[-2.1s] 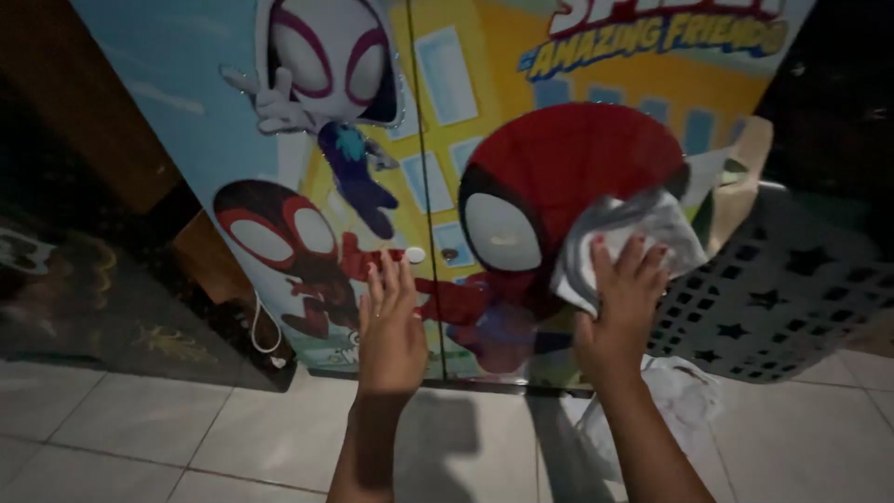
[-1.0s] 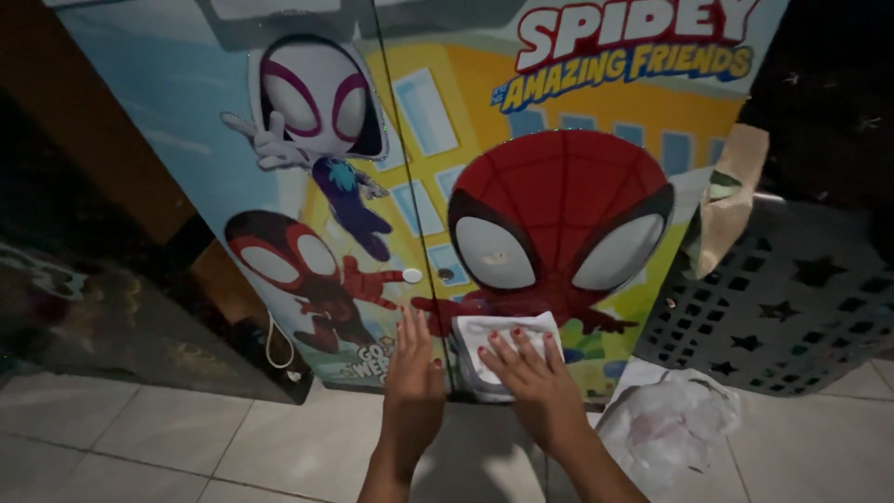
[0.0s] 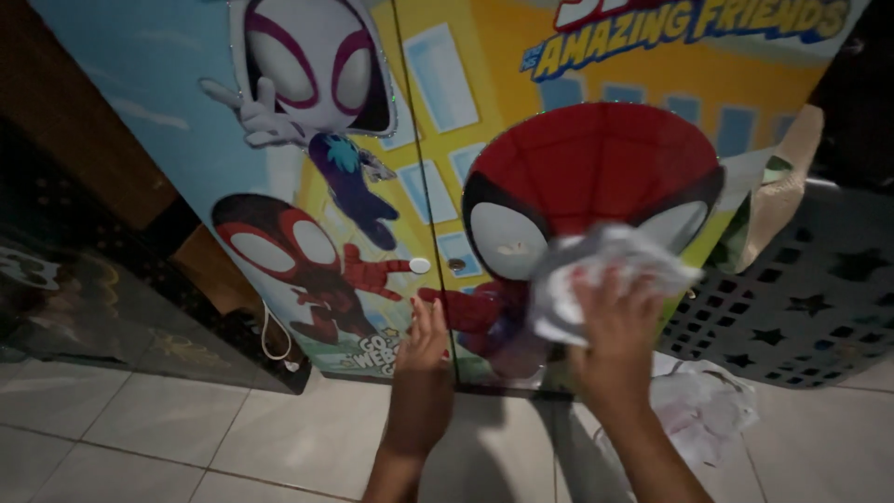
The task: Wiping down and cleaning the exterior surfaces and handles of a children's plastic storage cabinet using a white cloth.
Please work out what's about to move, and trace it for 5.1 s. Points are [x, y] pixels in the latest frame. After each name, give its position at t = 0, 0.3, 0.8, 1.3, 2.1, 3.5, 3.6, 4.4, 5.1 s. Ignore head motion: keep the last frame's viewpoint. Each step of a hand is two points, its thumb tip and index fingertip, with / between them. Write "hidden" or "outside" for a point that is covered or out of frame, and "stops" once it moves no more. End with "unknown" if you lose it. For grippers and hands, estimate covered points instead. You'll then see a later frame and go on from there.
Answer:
white cloth with gray trim: [608, 282] [545, 321] [668, 267] [514, 339] [508, 342] [543, 319] [510, 340] [540, 343] [585, 338]
left hand: [437, 357]/[434, 299] [439, 358]/[434, 297] [438, 355]/[438, 296] [433, 354]/[434, 299] [434, 348]/[430, 297] [414, 332]/[405, 288] [411, 332]/[397, 285] [405, 326]/[396, 287] [417, 327]/[415, 291]
right hand: [579, 334]/[562, 282] [542, 364]/[524, 307] [621, 332]/[642, 260] [531, 376]/[492, 336] [513, 373]/[484, 335] [532, 358]/[518, 308] [526, 380]/[490, 336] [543, 386]/[514, 341] [549, 378]/[562, 326]

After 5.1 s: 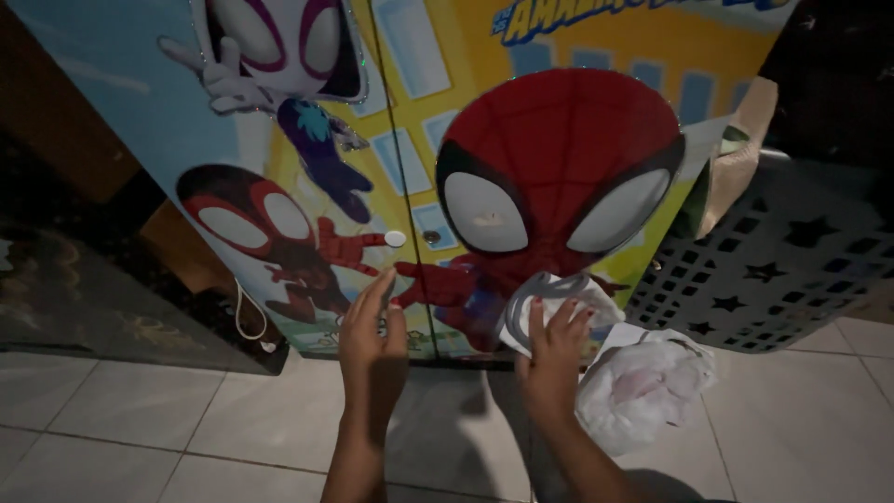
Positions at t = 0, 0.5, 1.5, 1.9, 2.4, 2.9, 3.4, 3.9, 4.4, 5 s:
white cloth with gray trim: [559, 310] [626, 285] [622, 326] [677, 282] [604, 343] [568, 313] [611, 269] [478, 321] [631, 219] [519, 261]
left hand: [392, 301]/[390, 266] [396, 302]/[394, 269] [402, 306]/[403, 273] [402, 306]/[406, 274] [407, 308]/[412, 279] [409, 311]/[414, 281] [404, 306]/[410, 275] [404, 313]/[411, 281] [401, 308]/[409, 280] [390, 309]/[393, 278]
right hand: [526, 350]/[536, 299] [569, 320]/[612, 267] [604, 318]/[629, 314] [669, 267]/[645, 264] [641, 322]/[607, 319] [528, 345]/[551, 297] [545, 319]/[562, 263] [482, 363]/[452, 318] [564, 261]/[598, 207] [499, 312]/[484, 260]

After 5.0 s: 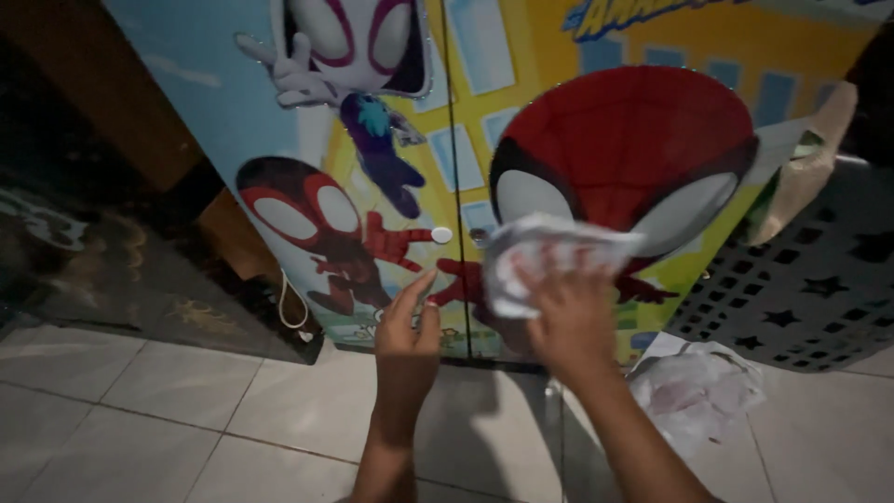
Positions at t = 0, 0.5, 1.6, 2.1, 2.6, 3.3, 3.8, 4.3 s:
white cloth with gray trim: [556, 260] [515, 289] [399, 291] [395, 221] [326, 283] [388, 229] [468, 250] [340, 263]
left hand: [428, 302]/[431, 271] [459, 303]/[468, 290] [447, 316]/[421, 283] [435, 265]/[394, 214] [369, 278]/[326, 276] [443, 274]/[404, 226] [511, 297]/[485, 246] [407, 277]/[343, 257]
right hand: [532, 311]/[521, 257] [507, 352]/[480, 292] [564, 289]/[589, 237] [566, 286]/[590, 233] [564, 288]/[585, 235] [571, 290]/[588, 238] stops

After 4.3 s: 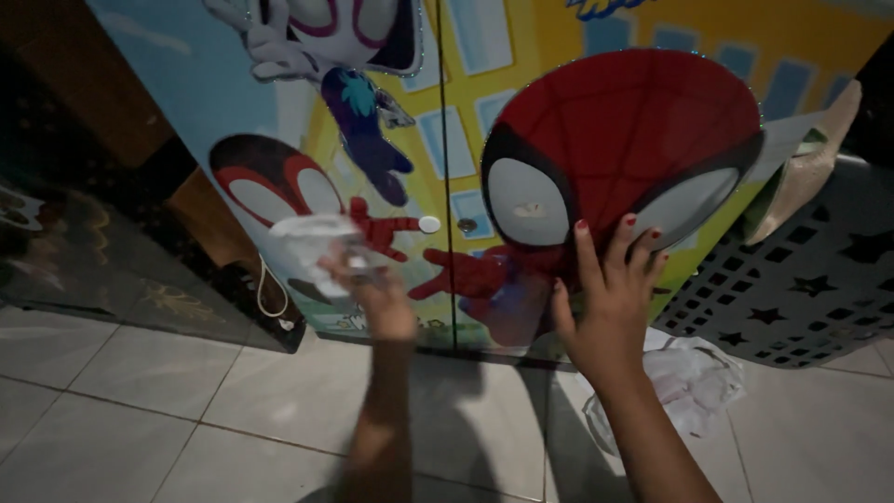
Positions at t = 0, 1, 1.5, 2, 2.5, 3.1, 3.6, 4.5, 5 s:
white cloth with gray trim: [321, 251] [305, 263] [468, 234] [335, 230] [439, 224] [477, 228] [314, 233] [370, 215] [395, 200]
left hand: [392, 267]/[324, 245] [368, 272]/[333, 272] [492, 292]/[487, 230] [399, 256]/[332, 245] [468, 282]/[452, 220] [503, 300]/[494, 227] [376, 255]/[320, 240] [417, 259]/[382, 201] [440, 255]/[412, 202]

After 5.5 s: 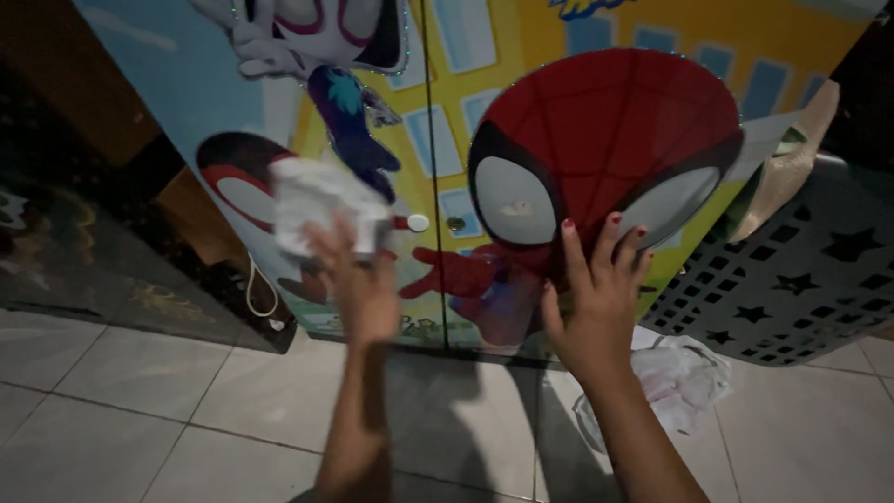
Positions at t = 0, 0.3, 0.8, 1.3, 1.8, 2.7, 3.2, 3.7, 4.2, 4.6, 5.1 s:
white cloth with gray trim: [328, 210] [273, 244] [432, 213] [267, 223] [400, 208] [553, 251] [610, 166] [491, 98] [589, 73] [732, 52] outside
left hand: [388, 246]/[334, 211] [339, 254]/[295, 249] [452, 271]/[450, 205] [342, 249]/[289, 252] [428, 271]/[412, 199] [543, 300]/[546, 260] [451, 211]/[439, 152] outside outside outside outside
right hand: [551, 282]/[566, 225] [552, 279]/[568, 222] [556, 281]/[569, 223] [553, 275]/[568, 215] [554, 282]/[570, 222] [571, 292]/[600, 238] [604, 208]/[592, 187] [497, 144]/[419, 67] [579, 139]/[513, 28] [673, 158]/outside outside

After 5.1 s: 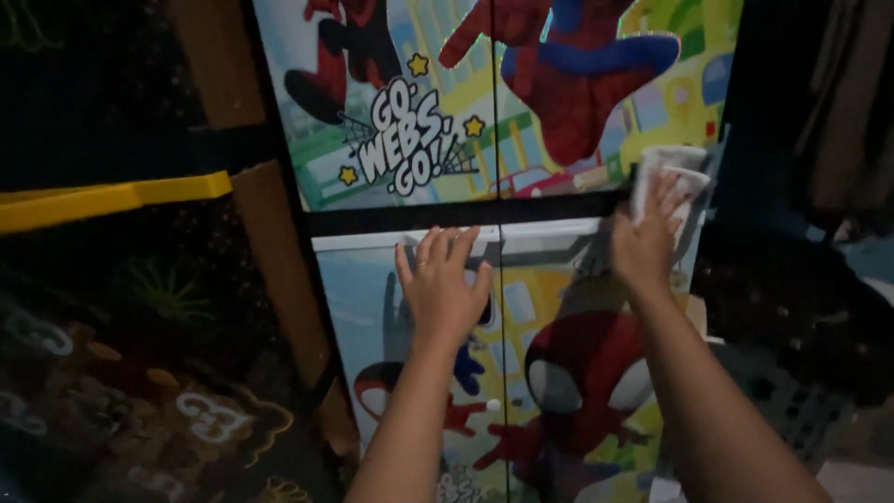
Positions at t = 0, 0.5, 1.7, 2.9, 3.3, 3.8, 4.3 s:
white cloth with gray trim: [669, 193] [578, 225] [640, 234] [555, 192] [686, 157] [492, 195] [602, 208]
left hand: [484, 263]/[473, 232] [467, 222]/[463, 233] [462, 219]/[459, 233] [466, 224]/[461, 232] [461, 223]/[459, 239] [466, 240]/[454, 225] [460, 230]/[457, 226]
right hand: [623, 210]/[661, 163] [572, 264]/[545, 223] [602, 286]/[612, 230] [529, 253]/[510, 206] [627, 194]/[653, 143] [479, 253]/[459, 210] [587, 249]/[579, 221]

